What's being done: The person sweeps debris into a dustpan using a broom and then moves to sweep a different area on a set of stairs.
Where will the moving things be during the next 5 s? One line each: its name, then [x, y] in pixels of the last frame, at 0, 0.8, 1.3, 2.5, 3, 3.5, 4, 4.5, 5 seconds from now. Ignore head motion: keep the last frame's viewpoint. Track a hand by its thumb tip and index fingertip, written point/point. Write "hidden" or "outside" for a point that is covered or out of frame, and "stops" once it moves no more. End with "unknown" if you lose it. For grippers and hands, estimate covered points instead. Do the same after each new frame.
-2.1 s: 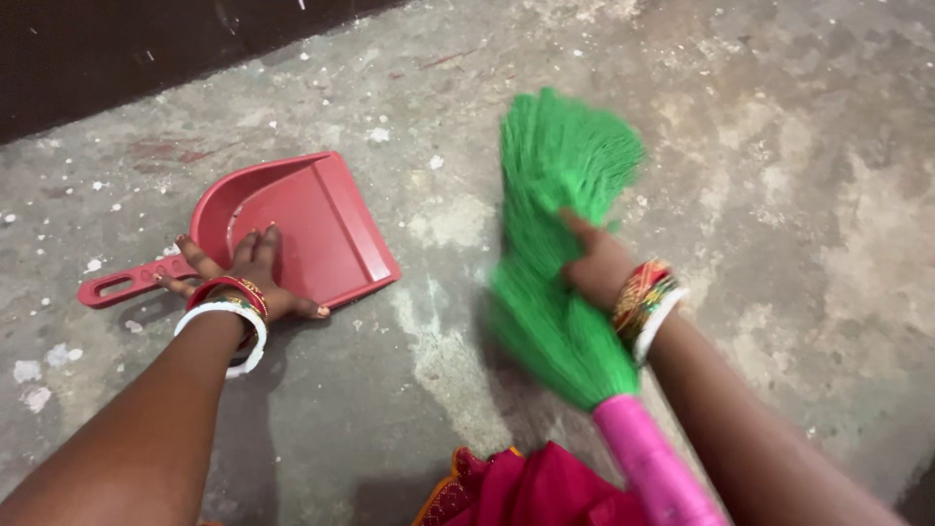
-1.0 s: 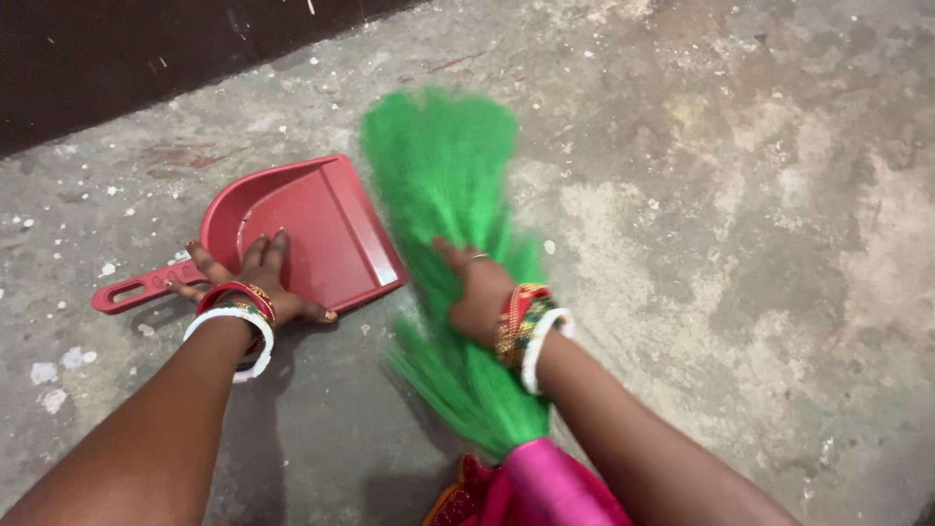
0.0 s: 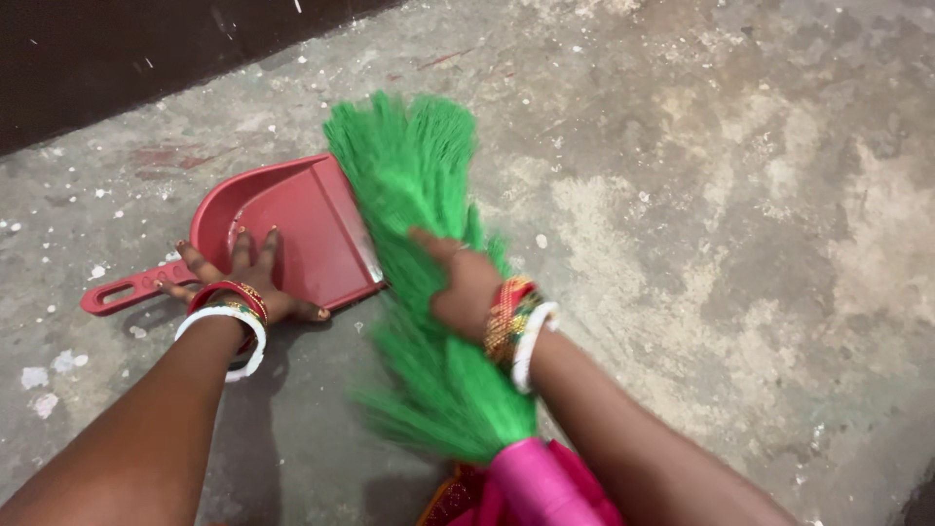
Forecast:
green broom with pink handle: [450, 358] [445, 360] [556, 318] [482, 341] [519, 342] [589, 286] [454, 347] [567, 305] [502, 308]
right hand: [449, 299]/[415, 223] [435, 303]/[394, 238] [552, 271]/[537, 205] [481, 280]/[448, 207] [505, 289]/[474, 227] [598, 233]/[587, 158] [450, 292]/[411, 226] [566, 258]/[550, 194] [510, 256]/[481, 183]

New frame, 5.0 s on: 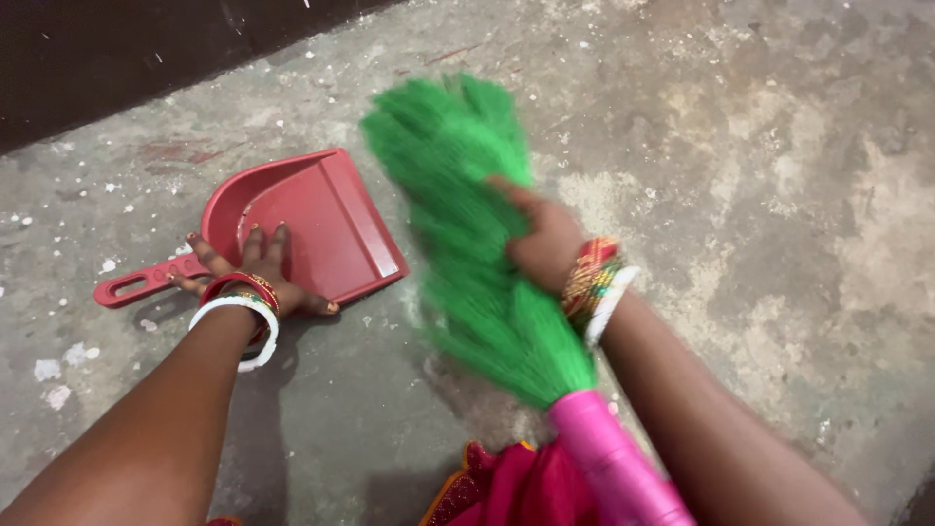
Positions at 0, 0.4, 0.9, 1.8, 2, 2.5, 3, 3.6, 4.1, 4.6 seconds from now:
green broom with pink handle: [508, 304] [546, 318] [530, 296] [569, 278] [551, 302] [508, 281] [515, 322] [541, 266] [333, 336] [614, 285]
red plastic dustpan: [302, 232] [305, 229] [302, 230] [307, 232] [307, 232] [309, 218] [316, 189] [205, 208] [200, 208] [281, 187]
left hand: [336, 316]/[279, 225] [339, 313]/[283, 220] [337, 315]/[280, 222] [341, 316]/[284, 223] [342, 315]/[286, 223] [347, 303]/[294, 207] [348, 276]/[302, 175] [250, 290]/[181, 188] [255, 284]/[179, 191] [304, 272]/[262, 169]
right hand: [517, 252]/[488, 179] [546, 270]/[525, 209] [541, 244]/[519, 166] [573, 225]/[559, 145] [552, 258]/[532, 194] [518, 232]/[500, 153] [508, 265]/[479, 205] [538, 219]/[525, 148] [335, 275]/[279, 201] [616, 239]/[614, 171]

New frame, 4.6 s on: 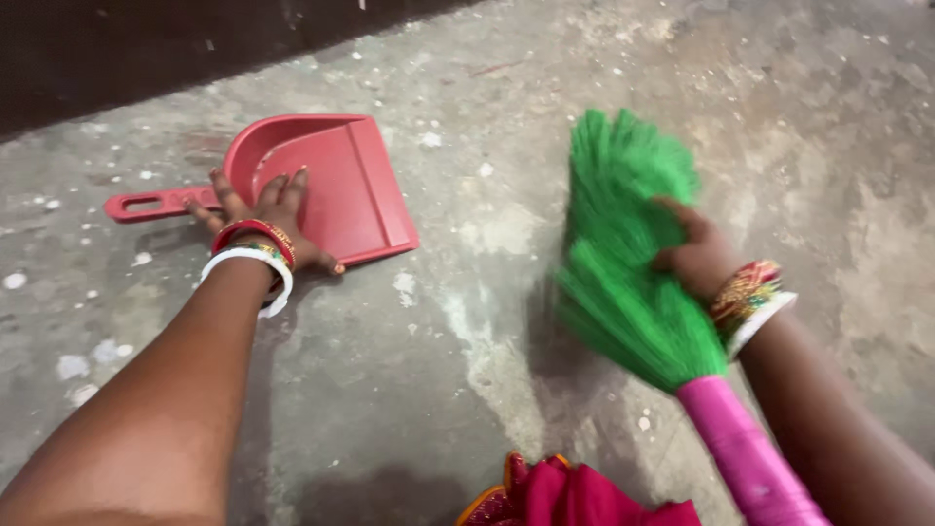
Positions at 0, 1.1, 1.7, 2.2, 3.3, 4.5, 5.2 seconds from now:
green broom with pink handle: [646, 304] [537, 351] [610, 344] [585, 305] [647, 305] [567, 324] [620, 317]
red plastic dustpan: [318, 190] [380, 187] [382, 192] stops
left hand: [337, 277]/[299, 169] [395, 274]/[363, 167] [392, 275]/[365, 169] [390, 281]/[367, 170] [398, 282]/[376, 177] stops
right hand: [651, 261]/[649, 196] [526, 306]/[505, 243] [592, 310]/[600, 239] [597, 258]/[585, 189] [651, 265]/[654, 200] [564, 273]/[551, 214] [625, 272]/[628, 212]

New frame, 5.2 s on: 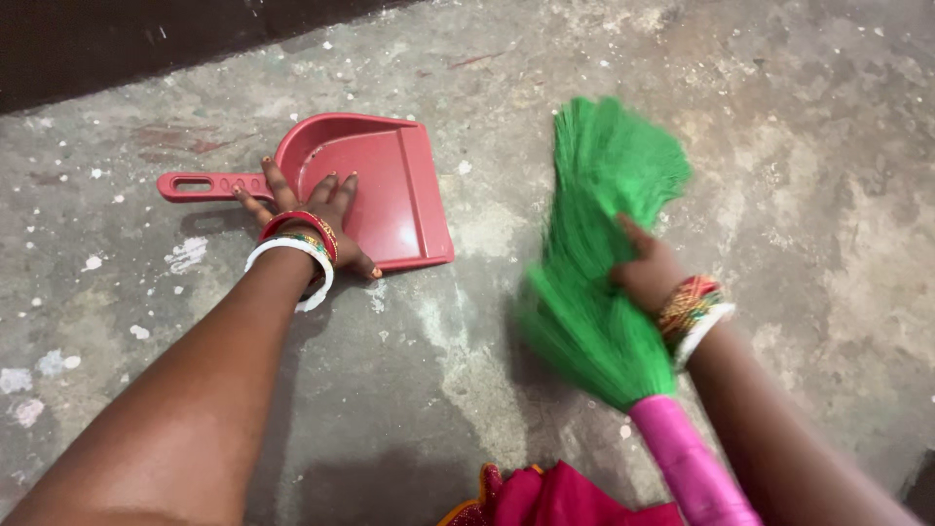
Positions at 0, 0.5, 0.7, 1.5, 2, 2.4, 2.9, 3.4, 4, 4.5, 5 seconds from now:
green broom with pink handle: [608, 319] [529, 318] [625, 295] [624, 293] [502, 330] [617, 315] [527, 313] [572, 325] [630, 293] [486, 335] [590, 314]
right hand: [614, 272]/[618, 210] [540, 262]/[536, 188] [634, 252]/[638, 186] [633, 248]/[636, 182] [506, 268]/[492, 191] [628, 265]/[630, 203] [538, 253]/[532, 169] [576, 273]/[574, 213] [637, 244]/[643, 179] [492, 267]/[477, 190] [600, 264]/[603, 203]

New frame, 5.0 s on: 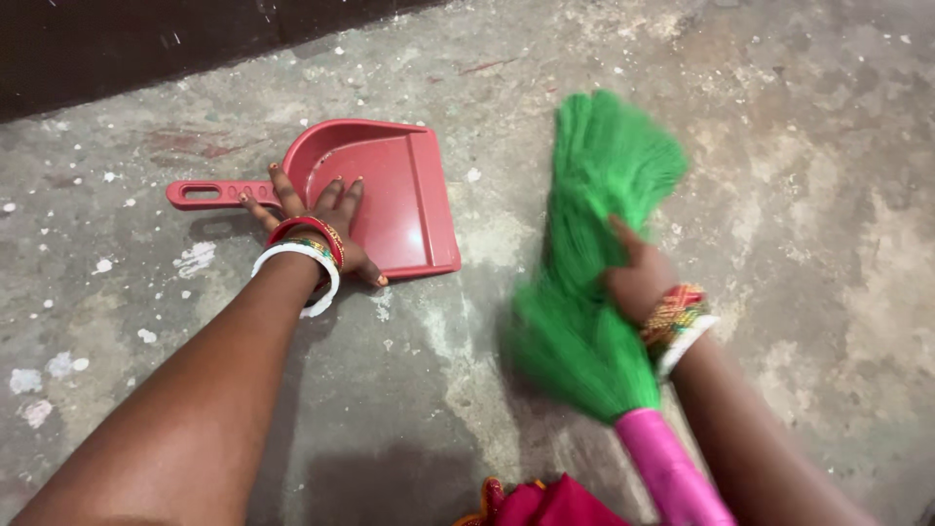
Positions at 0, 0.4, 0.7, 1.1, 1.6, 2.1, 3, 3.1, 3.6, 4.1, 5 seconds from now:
green broom with pink handle: [596, 324] [531, 316] [645, 295] [499, 342] [635, 297] [520, 318] [576, 294] [625, 285] [503, 343] [622, 309] [571, 330]
right hand: [607, 274]/[611, 212] [549, 248]/[546, 166] [667, 242]/[677, 173] [505, 278]/[492, 205] [657, 250]/[666, 183] [534, 254]/[529, 173] [592, 235]/[595, 158] [651, 233]/[658, 161] [514, 278]/[496, 207] [633, 258]/[638, 192] [588, 276]/[585, 214]

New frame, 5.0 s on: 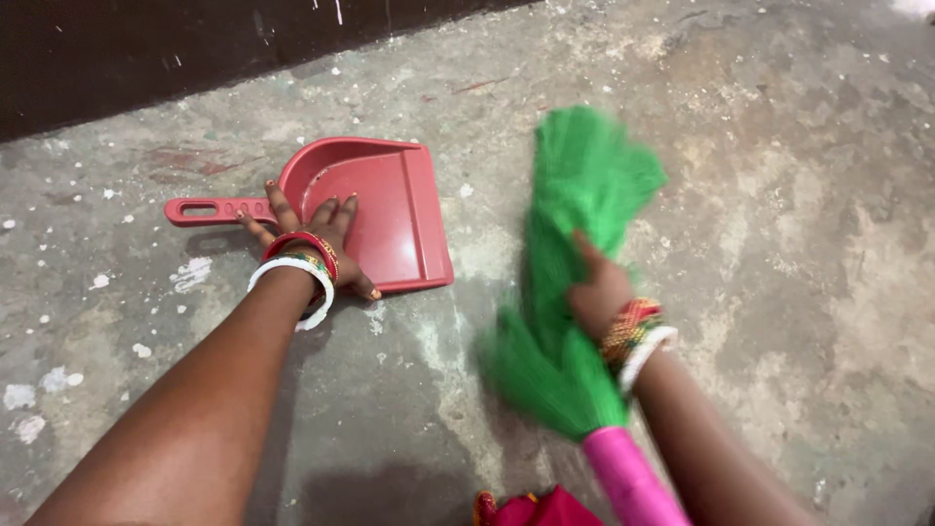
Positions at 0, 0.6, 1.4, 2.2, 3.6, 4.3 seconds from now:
green broom with pink handle: [564, 343] [625, 312] [634, 307] [628, 313] [601, 297] [511, 336]
right hand: [580, 290]/[577, 229] [649, 258]/[654, 194] [647, 252]/[650, 184] [645, 261]/[650, 197] [634, 236]/[641, 164] [532, 270]/[518, 195]

